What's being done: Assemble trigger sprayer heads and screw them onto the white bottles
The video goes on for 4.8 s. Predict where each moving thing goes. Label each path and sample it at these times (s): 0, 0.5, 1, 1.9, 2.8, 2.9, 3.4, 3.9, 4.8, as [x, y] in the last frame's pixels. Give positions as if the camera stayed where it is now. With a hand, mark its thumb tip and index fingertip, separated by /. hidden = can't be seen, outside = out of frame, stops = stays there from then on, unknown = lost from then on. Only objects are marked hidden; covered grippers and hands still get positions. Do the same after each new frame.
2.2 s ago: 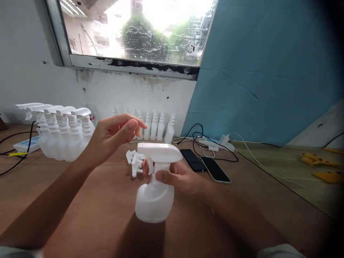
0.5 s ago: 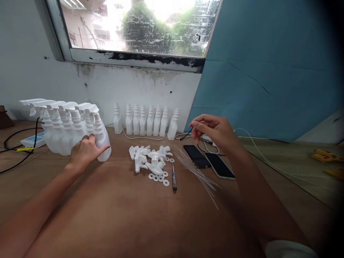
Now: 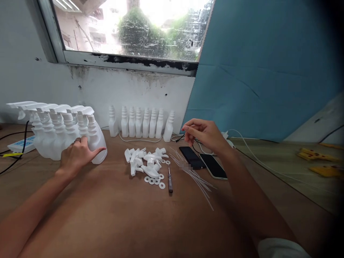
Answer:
white trigger sprayer head: hidden hidden [138, 152] [148, 197] [144, 201] stops
small white ring washer: [162, 186] [162, 186] [163, 183] [153, 181] [147, 186] hidden hidden hidden hidden
left hand: [103, 147]/[88, 145] [124, 159]/[122, 158] [143, 155]/[143, 151] [149, 195]/[155, 188] [147, 190]/[154, 191] [149, 190]/[155, 190] [148, 194]/[155, 198] [150, 196]/[158, 198] [149, 199]/[152, 198]
right hand: [182, 128]/[184, 132] [169, 164]/[170, 166] [165, 185]/[165, 185] [157, 185]/[156, 188] [153, 196]/[150, 193] [152, 197]/[150, 193] [151, 199]/[152, 200] [151, 198]/[151, 199] [179, 161]/[181, 165]

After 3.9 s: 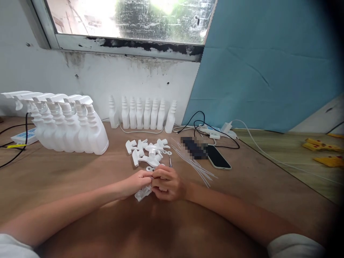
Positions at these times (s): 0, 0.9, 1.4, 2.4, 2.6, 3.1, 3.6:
white trigger sprayer head: [143, 192] [145, 190] [149, 186] stops
thin translucent dip tube: hidden hidden [193, 162] [176, 142] [175, 142] [175, 145] [175, 152]
left hand: [151, 184]/[159, 186] [150, 187]/[154, 186] [160, 194]/[156, 186] [160, 189]/[153, 185] stops
right hand: [153, 186]/[153, 187] [180, 151]/[182, 155] [189, 160]/[193, 160] [166, 156]/[166, 157] [165, 157]/[164, 157] [156, 168]/[154, 170] [154, 174]/[154, 180]

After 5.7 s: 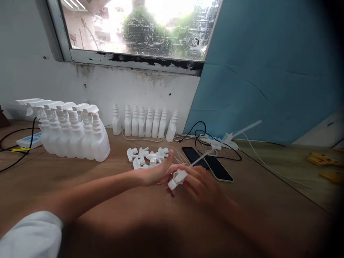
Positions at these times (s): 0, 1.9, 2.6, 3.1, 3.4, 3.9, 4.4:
white plastic bottle: [172, 128] [148, 203] [159, 193] stops
white trigger sprayer head: [177, 179] [343, 91] [182, 145] [172, 152] [175, 156] [171, 153] [172, 155]
thin translucent dip tube: [224, 142] [229, 138] hidden hidden hidden hidden hidden
left hand: [172, 150]/[193, 177] [162, 175]/[174, 151] [160, 169]/[168, 148] [155, 166]/[171, 132] [175, 150]/[192, 146] [170, 152]/[179, 144] [170, 154]/[177, 143]
right hand: [186, 181]/[179, 175] outside/[280, 93] [173, 169]/[161, 164] [162, 177]/[153, 175] [165, 176]/[159, 181] [165, 172]/[154, 173] [164, 171]/[154, 175]

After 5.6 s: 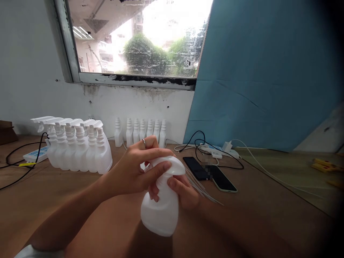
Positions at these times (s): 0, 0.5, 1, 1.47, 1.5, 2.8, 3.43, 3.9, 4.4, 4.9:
white plastic bottle: [161, 208] [159, 207] [159, 208] [162, 207] [162, 208] [122, 151] [116, 155] [113, 154] stops
white trigger sprayer head: [172, 166] [170, 165] [170, 165] [167, 162] [168, 163] [117, 120] [117, 127] [110, 127] stops
left hand: [167, 166]/[175, 156] [168, 165]/[175, 154] [168, 165]/[175, 156] [149, 137]/[158, 142] [150, 138]/[159, 143] [124, 159]/[114, 159] [119, 160]/[109, 157] [116, 161]/[105, 159] [115, 160]/[104, 158] [119, 163]/[103, 159]
right hand: [170, 179]/[155, 183] [165, 181]/[156, 186] [161, 179]/[156, 190] [163, 183]/[153, 180] [164, 183]/[154, 180] [193, 139]/[185, 124] [194, 139]/[188, 129] [195, 138]/[190, 130] [195, 138]/[190, 130] [192, 139]/[188, 132]

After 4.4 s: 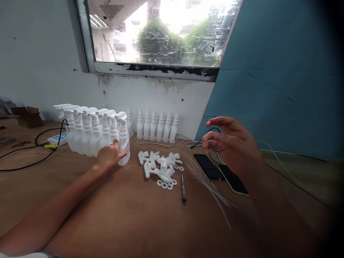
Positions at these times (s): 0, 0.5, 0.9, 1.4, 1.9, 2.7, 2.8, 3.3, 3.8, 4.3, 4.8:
white trigger sprayer head: [148, 169] [148, 169] [148, 169] [150, 169] [147, 167] [155, 185] [155, 185] [153, 186] [154, 190] [151, 188] [151, 190]
small white ring washer: [160, 183] [160, 183] [160, 183] [160, 183] [164, 170] [156, 177] hidden hidden hidden hidden hidden
left hand: [127, 150]/[116, 147] [130, 153]/[115, 148] [131, 150]/[120, 151] [154, 179]/[155, 162] [145, 175]/[150, 162] [148, 187]/[157, 174] [147, 187]/[155, 177] [148, 190]/[154, 184] [152, 192]/[153, 190] [150, 192]/[155, 187] [150, 193]/[153, 189]
right hand: [218, 133]/[213, 124] [213, 134]/[209, 126] [199, 143]/[193, 139] [169, 185]/[167, 187] [167, 175]/[167, 178] [162, 181]/[158, 182] [163, 183]/[159, 182] [162, 187]/[158, 187] [162, 187]/[158, 191] [177, 173]/[174, 173] [200, 185]/[206, 187]

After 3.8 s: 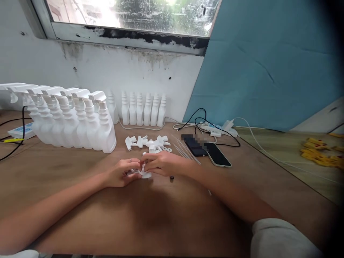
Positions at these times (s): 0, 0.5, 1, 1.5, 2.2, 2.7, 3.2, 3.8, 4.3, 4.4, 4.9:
thin translucent dip tube: hidden hidden [194, 165] [184, 106] [157, 135] [162, 140] [163, 137] [166, 140] [167, 145] [169, 144] [173, 156]
left hand: [140, 175]/[141, 174] [138, 175]/[142, 170] [138, 177]/[141, 172] [142, 179]/[143, 165] [141, 179]/[142, 167] [141, 179]/[143, 166] [141, 179]/[143, 165] [142, 178]/[143, 164] [142, 179]/[141, 167] stops
right hand: [150, 169]/[146, 174] [165, 154]/[161, 154] [186, 163]/[191, 163] [176, 124]/[176, 129] [155, 144]/[154, 150] [151, 151]/[147, 155] [152, 152]/[149, 156] [150, 160]/[147, 160] [149, 165]/[149, 170] [149, 165]/[149, 170] [146, 167]/[146, 171]

